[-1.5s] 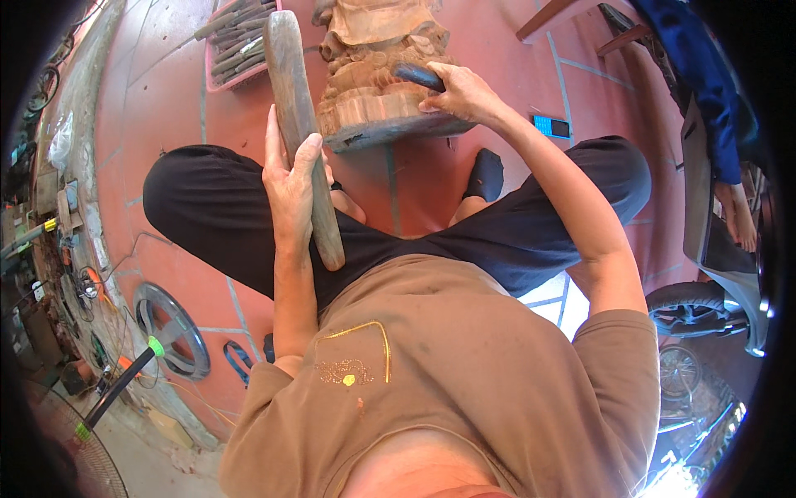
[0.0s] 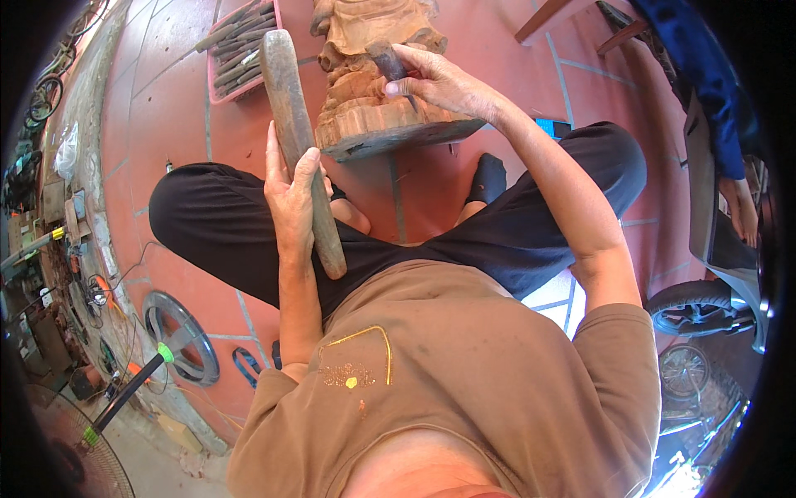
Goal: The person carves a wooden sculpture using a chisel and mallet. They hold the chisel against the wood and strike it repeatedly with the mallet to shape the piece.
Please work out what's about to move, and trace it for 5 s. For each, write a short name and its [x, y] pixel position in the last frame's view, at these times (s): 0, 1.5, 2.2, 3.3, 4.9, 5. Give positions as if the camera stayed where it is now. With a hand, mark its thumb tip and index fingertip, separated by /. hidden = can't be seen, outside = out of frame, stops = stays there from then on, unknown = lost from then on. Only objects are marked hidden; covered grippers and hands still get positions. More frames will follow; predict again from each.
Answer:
long wooden mallet: [300, 149] [303, 147] [290, 129] [309, 134] [304, 145] [303, 140]
dark-handled chisel: [396, 75] [393, 80] [394, 80] [369, 91] [400, 73] [416, 63]
left hand: [312, 148]/[277, 122] [317, 148]/[280, 118] [316, 140]/[258, 96] [328, 131]/[286, 101] [317, 137]/[282, 108] [316, 134]/[284, 106]
right hand: [385, 87]/[382, 72] [391, 93]/[387, 82] [389, 92]/[388, 79] [365, 107]/[350, 79] [383, 92]/[374, 74] [401, 72]/[402, 55]

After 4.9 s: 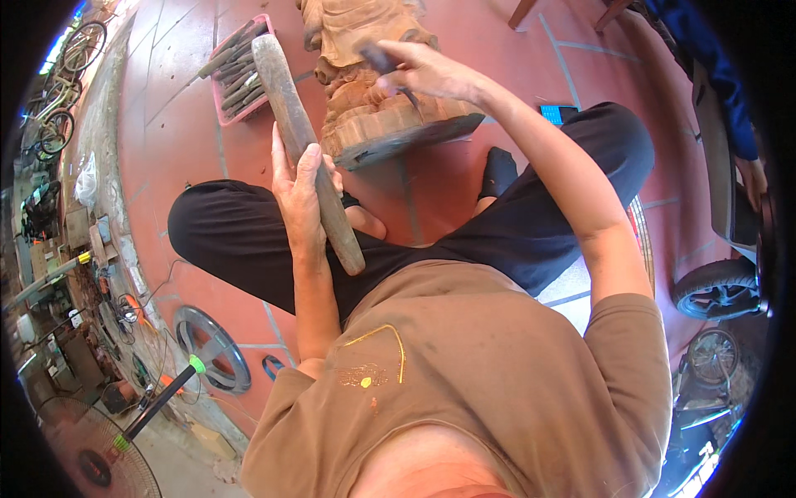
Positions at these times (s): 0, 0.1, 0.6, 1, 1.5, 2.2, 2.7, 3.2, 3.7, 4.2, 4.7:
long wooden mallet: [305, 152] [303, 148] [315, 143] [313, 143] [313, 134] [323, 122] [327, 132] [316, 136] [320, 137] [324, 138] [333, 135]
dark-handled chisel: [391, 72] [406, 60] [429, 51] [407, 65] [398, 78] [389, 86] [372, 108] [401, 70] [451, 57] [463, 75] [461, 77]
left hand: [314, 144]/[281, 120] [314, 141]/[282, 118] [326, 136]/[291, 112] [326, 136]/[290, 113] [329, 133]/[287, 107] [342, 144]/[289, 102] [344, 141]/[303, 106] [331, 136]/[296, 108] [337, 138]/[297, 108] [340, 139]/[301, 108] [350, 136]/[311, 105]
right hand: [376, 92]/[366, 77] [392, 71]/[391, 54] [410, 56]/[413, 37] [400, 85]/[386, 66] [401, 100]/[375, 76] [392, 99]/[360, 74] [382, 117]/[352, 97] [391, 81]/[390, 56] [439, 51]/[453, 41] [439, 69]/[470, 61] [442, 69]/[459, 69]

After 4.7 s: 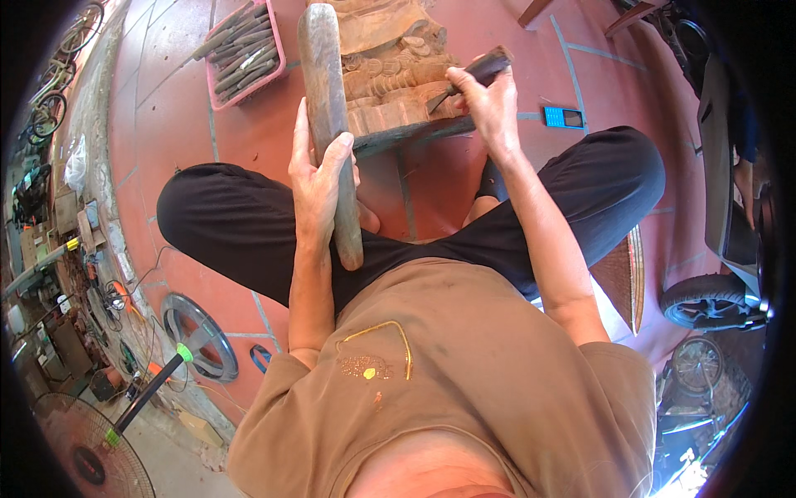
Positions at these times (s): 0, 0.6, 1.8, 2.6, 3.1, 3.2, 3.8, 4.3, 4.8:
long wooden mallet: [331, 134] [325, 139] [443, 65] [392, 61] [349, 47] [350, 48] [341, 51] [335, 55] [329, 57]
dark-handled chisel: [469, 78] [492, 88] [469, 90] [473, 92] [484, 88] [477, 92] [491, 96] [469, 115] [445, 116]
left hand: [349, 137]/[308, 101] [344, 140]/[302, 102] [463, 105]/[490, 11] [433, 83]/[446, 13] [379, 65]/[378, 5] [379, 64]/[377, 7] [377, 55]/[365, 1] [376, 53]/outside [367, 55]/outside
right hand: [449, 69]/[467, 70] [479, 75]/[493, 70] [450, 89]/[458, 84] [461, 81]/[457, 82] [476, 77]/[477, 73] [466, 81]/[468, 77] [486, 85]/[490, 79] [458, 108]/[465, 99] [425, 128]/[443, 122]

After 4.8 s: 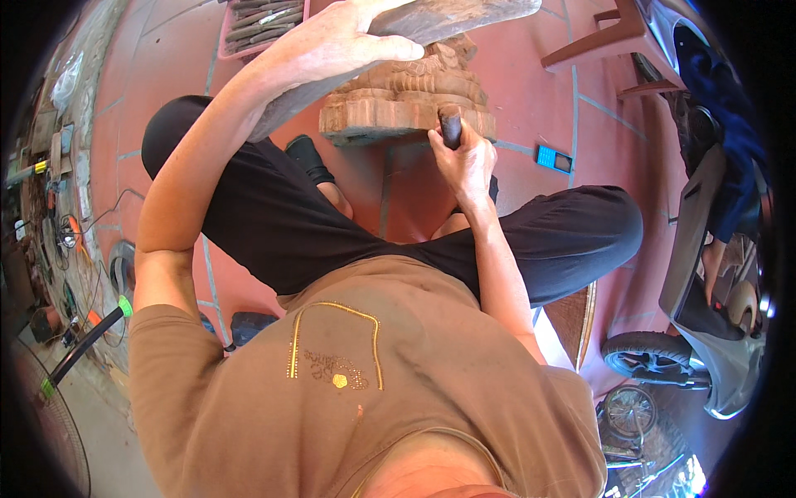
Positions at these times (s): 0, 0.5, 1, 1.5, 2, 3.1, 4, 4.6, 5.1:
long wooden mallet: [376, 40] [364, 37] [357, 39] [366, 43] [441, 48] [444, 50] [345, 88] [307, 122] [306, 124]
dark-handled chisel: [451, 129] [499, 127] [496, 118] [490, 110] [486, 107] [491, 107] [474, 94] [377, 125] [380, 117]
left hand: [417, 52]/outside [417, 36]/outside [410, 32]/outside [421, 40]/outside [478, 75]/[513, 2] [481, 73]/[513, 25] [371, 93]/[361, 54] [320, 109]/[318, 96] [317, 113]/[315, 107]
right hand: [429, 135]/[448, 135] [489, 111]/[487, 113] [493, 106]/[503, 101] [476, 101]/[489, 98] [467, 99]/[484, 96] [477, 93]/[481, 92] [452, 95]/[466, 88] [368, 141]/[365, 114] [360, 131]/[356, 105]

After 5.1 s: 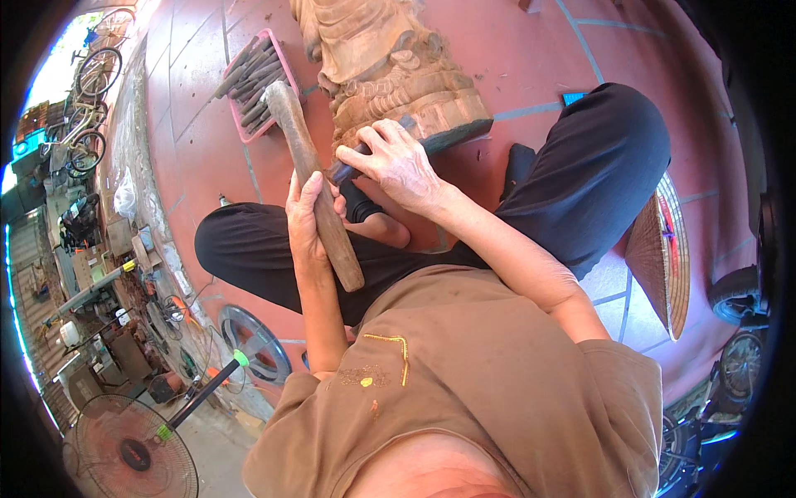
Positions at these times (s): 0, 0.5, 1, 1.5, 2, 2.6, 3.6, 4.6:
long wooden mallet: [313, 184] [313, 184] [315, 186] [315, 190] [293, 191] [280, 197] [302, 194] [287, 201]
dark-handled chisel: [369, 151] [368, 148] [364, 145] [362, 144] [362, 137] stops
left hand: [316, 173]/[316, 166] [315, 173]/[317, 170] [319, 177]/[319, 170] [322, 187]/[319, 174] [310, 195]/[296, 174] [294, 201]/[276, 177] [326, 203]/[288, 174] [309, 202]/[288, 177]
right hand: [360, 170]/[342, 153] [362, 166]/[341, 144] [363, 166]/[336, 139] [364, 161]/[335, 135] [359, 154]/[336, 129] [352, 153]/[336, 129] [360, 158]/[332, 131] [368, 158]/[337, 125]

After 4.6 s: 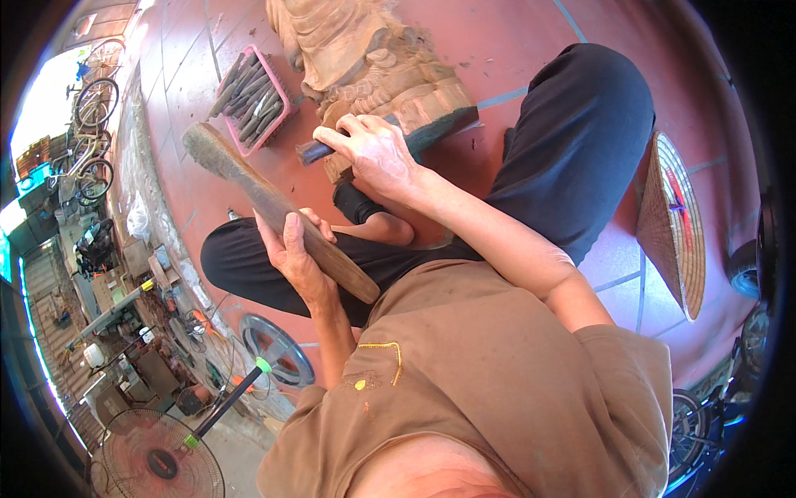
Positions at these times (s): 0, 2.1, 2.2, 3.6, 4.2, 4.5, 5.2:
long wooden mallet: [279, 213] [295, 213] [295, 213] [319, 199] [285, 95] [327, 89] [320, 76]
dark-handled chisel: [346, 138] [352, 152] [351, 149] [429, 72] [424, 72] [418, 78] [422, 73]
left hand: [299, 211]/[279, 189] [303, 210]/[281, 188] [304, 209]/[283, 187] [330, 200]/[306, 175] [350, 87]/outside [375, 90]/[386, 13] [373, 78]/outside
right hand: [357, 160]/[321, 132] [352, 167]/[325, 153] [351, 161]/[326, 146] [409, 77]/[418, 59] [405, 77]/[413, 61] [398, 84]/[410, 70] [399, 77]/[413, 63]

